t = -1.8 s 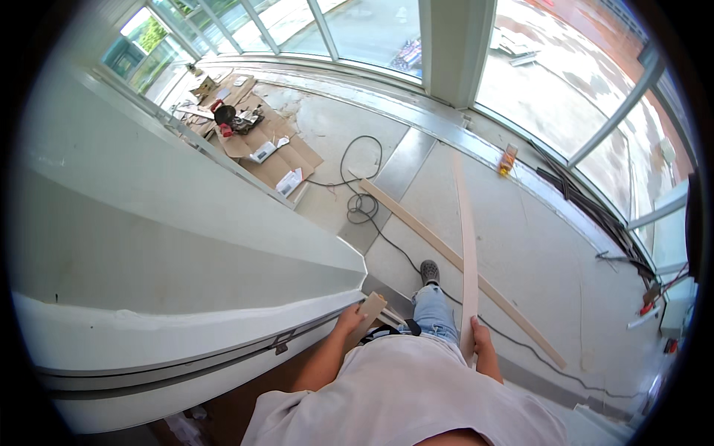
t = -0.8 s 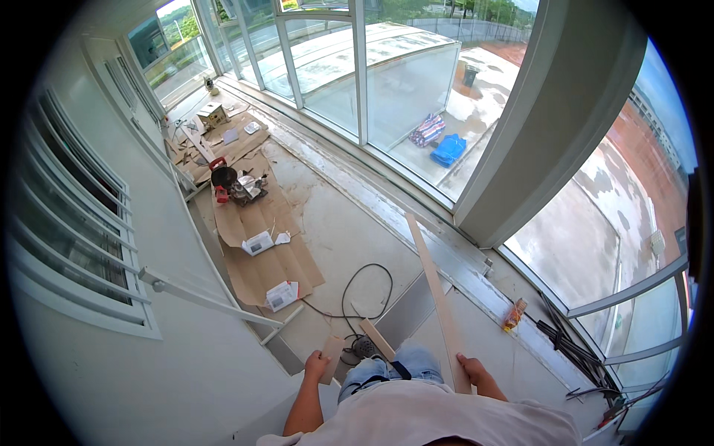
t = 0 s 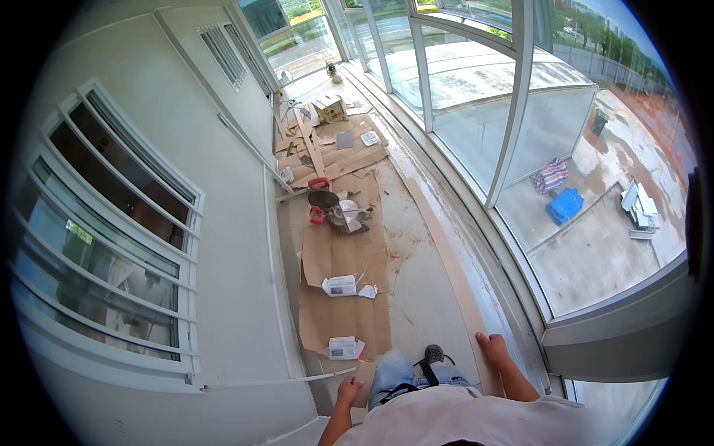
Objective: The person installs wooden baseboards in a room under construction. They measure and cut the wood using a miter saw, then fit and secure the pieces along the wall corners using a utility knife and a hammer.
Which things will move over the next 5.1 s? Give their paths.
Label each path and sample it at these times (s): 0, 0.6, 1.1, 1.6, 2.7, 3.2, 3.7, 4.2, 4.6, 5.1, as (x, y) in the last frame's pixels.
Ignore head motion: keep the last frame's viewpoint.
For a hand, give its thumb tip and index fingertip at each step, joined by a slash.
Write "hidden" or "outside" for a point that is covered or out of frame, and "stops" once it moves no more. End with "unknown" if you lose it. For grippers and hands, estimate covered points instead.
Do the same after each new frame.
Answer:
long wooden baseboard: (455, 273) (360, 85) (335, 57) (324, 81) (331, 126) (348, 152) (354, 176) (350, 181) (351, 183) (357, 176)
short wooden baseboard piece: (363, 382) (360, 320) (354, 233) (386, 272) (361, 152) (369, 174) (356, 180) (354, 196) stops
red pencil: hidden hidden hidden hidden (322, 125) (327, 141) (344, 180) (337, 175) (344, 189) (344, 187)
left hand: (364, 383)/(356, 380) (362, 321)/(357, 325) (354, 233)/(347, 237) (390, 268)/(387, 277) (366, 150)/(361, 154) (372, 173)/(368, 176) (360, 179)/(356, 182) (358, 196)/(357, 199) stops
right hand: (479, 337)/(486, 348) (420, 147)/(427, 160) (366, 70)/(369, 83) (329, 92)/(335, 96) (334, 124)/(331, 121) (338, 137)/(334, 135) (353, 175)/(349, 175) (347, 171)/(342, 172) (353, 187)/(350, 188) (355, 185)/(351, 189)

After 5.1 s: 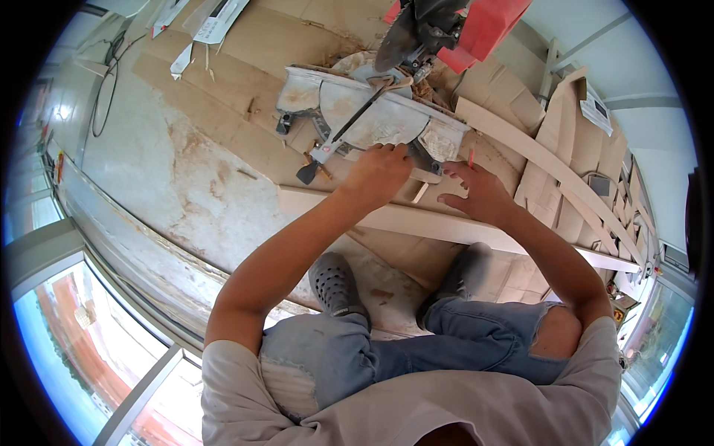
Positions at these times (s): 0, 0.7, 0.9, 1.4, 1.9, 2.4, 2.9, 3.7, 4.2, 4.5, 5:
short wooden baseboard piece: (408, 171) (420, 110) (419, 109) (420, 110) (418, 107) (405, 103) (406, 105) (409, 104) (419, 106) (430, 108) (431, 108)
red and black miter saw: (387, 84) (387, 84) (385, 85) (388, 88) (398, 85) (400, 84) (398, 84) (404, 85) (418, 89) (429, 93) (428, 96)
red pencil: (471, 158) (467, 107) (466, 108) (469, 110) (466, 112) (456, 109) (457, 111) (467, 109) (476, 108) stops
left hand: (395, 174)/(402, 167) (321, 171)/(308, 152) (319, 170)/(314, 156) (308, 167)/(305, 150) (287, 142)/(277, 120) (292, 149)/(280, 117) (229, 63)/(223, 37) (532, 33)/(520, 12) (495, 63)/(499, 65) (495, 77)/(504, 74) (470, 79)/(482, 72)
right hand: (444, 194)/(447, 174) (447, 128)/(455, 118) (447, 128)/(455, 118) (448, 130)/(456, 118) (446, 129)/(454, 119) (433, 120)/(436, 102) (435, 123)/(443, 111) (436, 121)/(447, 112) (442, 118)/(449, 105) (445, 118)/(451, 107) (442, 118)/(455, 107)

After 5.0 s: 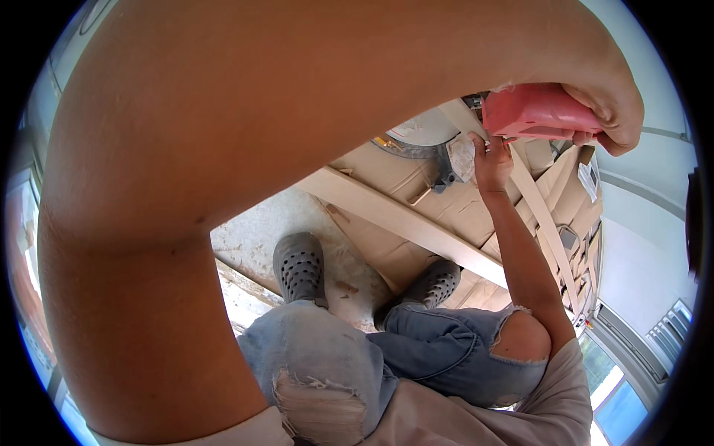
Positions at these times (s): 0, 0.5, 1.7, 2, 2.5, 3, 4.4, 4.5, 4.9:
short wooden baseboard piece: (463, 118) (465, 122) (474, 136) (447, 107) (440, 104) (446, 106) hidden hidden hidden
red and black miter saw: (471, 107) (474, 115) (437, 91) (451, 89) (445, 80) (452, 85) (454, 126) (449, 124) (437, 96)
red pencil: (509, 140) hidden (502, 137) (499, 135) (489, 130) (498, 131) hidden hidden hidden
left hand: (581, 141)/(580, 135) (577, 149)/(577, 138) (471, 115)/(513, 105) (587, 122)/(584, 122) (603, 119)/(596, 105) (607, 141)/(599, 144) (529, 138)/(550, 131) (515, 139)/(542, 126) (443, 130)/(484, 107)
right hand: (471, 132)/(486, 127) (475, 134)/(488, 133) (469, 133)/(480, 122) (467, 132)/(479, 122) (459, 128)/(471, 124) (466, 131)/(480, 118) (483, 134)/(489, 132) stops

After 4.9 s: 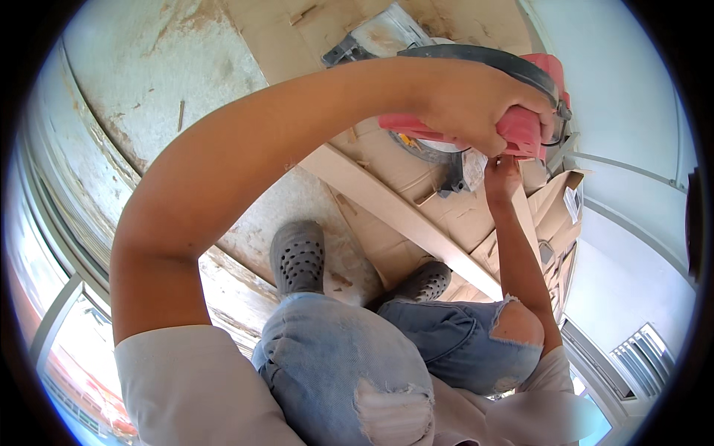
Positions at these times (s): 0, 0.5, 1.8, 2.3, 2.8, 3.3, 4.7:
short wooden baseboard piece: hidden hidden (451, 148) (434, 186) (387, 202) (413, 48) (419, 46)
red and black miter saw: (463, 106) (457, 99) (468, 93) (459, 93) stops
red pencil: hidden hidden (499, 178) (489, 202) (457, 191) hidden hidden
left hand: (500, 150)/(534, 137) (464, 135)/(505, 125) (607, 158)/(605, 144) (650, 210)/(653, 208) (345, 204)/(358, 184) (393, 32)/(407, 25) (398, 32)/(409, 24)
right hand: (492, 150)/(499, 147) (483, 146)/(496, 138) (465, 179)/(470, 178) (453, 212)/(461, 204) (417, 226)/(425, 203) (369, 168)/(358, 162) (334, 149)/(344, 139)

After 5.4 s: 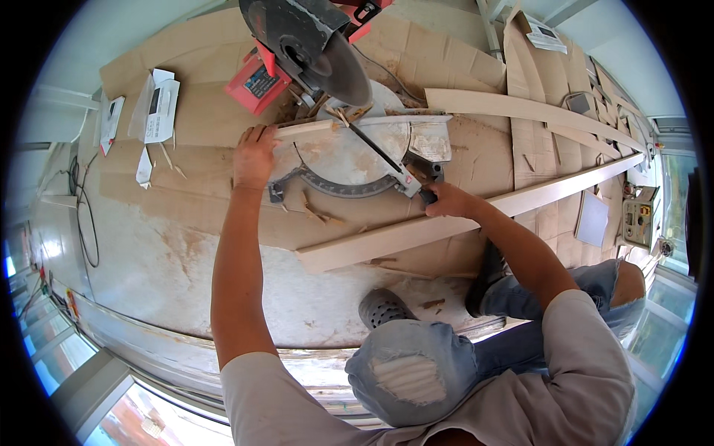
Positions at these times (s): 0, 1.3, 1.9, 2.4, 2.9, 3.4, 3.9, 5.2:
short wooden baseboard piece: (300, 130) (299, 132) (309, 135) (327, 131) (324, 132) stops
left hand: (277, 141)/(275, 129) (280, 138)/(276, 128) (292, 136)/(289, 126) (309, 130)/(305, 120) (307, 131)/(304, 122) (305, 133)/(301, 125) (307, 131)/(303, 123) (306, 133)/(306, 119)
right hand: (429, 211)/(425, 198) (427, 196)/(440, 166) (486, 95)/(482, 94) outside outside outside outside (466, 95)/(463, 72)

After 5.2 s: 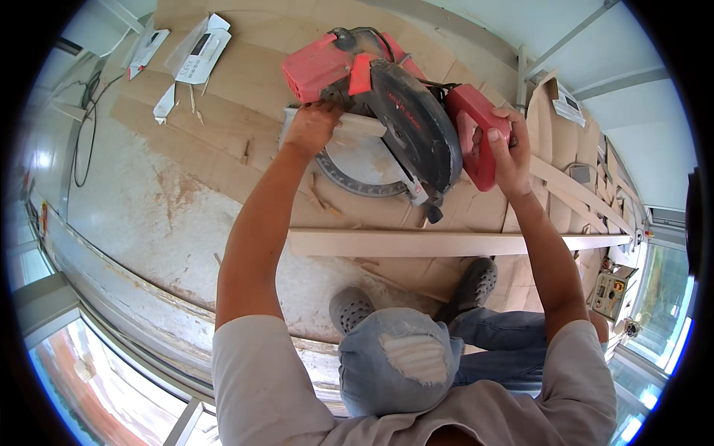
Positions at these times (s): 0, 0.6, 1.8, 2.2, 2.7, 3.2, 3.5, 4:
long wooden baseboard: (477, 244) (477, 244) (477, 244) (477, 244) (468, 241) (522, 179) (519, 178) (516, 175)
short wooden baseboard piece: (354, 126) (335, 143) (362, 184) (416, 233) (323, 286) (348, 262) stops
left hand: (334, 123)/(338, 110) (317, 151)/(313, 138) (349, 195)/(341, 185) (394, 247)/(393, 233) (301, 291)/(301, 278) (349, 241)/(343, 230) (436, 219)/(417, 211) (441, 213)/(420, 205)
right hand: (490, 130)/(493, 111) outside (486, 233)/(477, 235) (476, 241)/(476, 232) (478, 243)/(483, 229) (535, 191)/(542, 186) (512, 176)/(518, 167) (469, 160)/(472, 145)

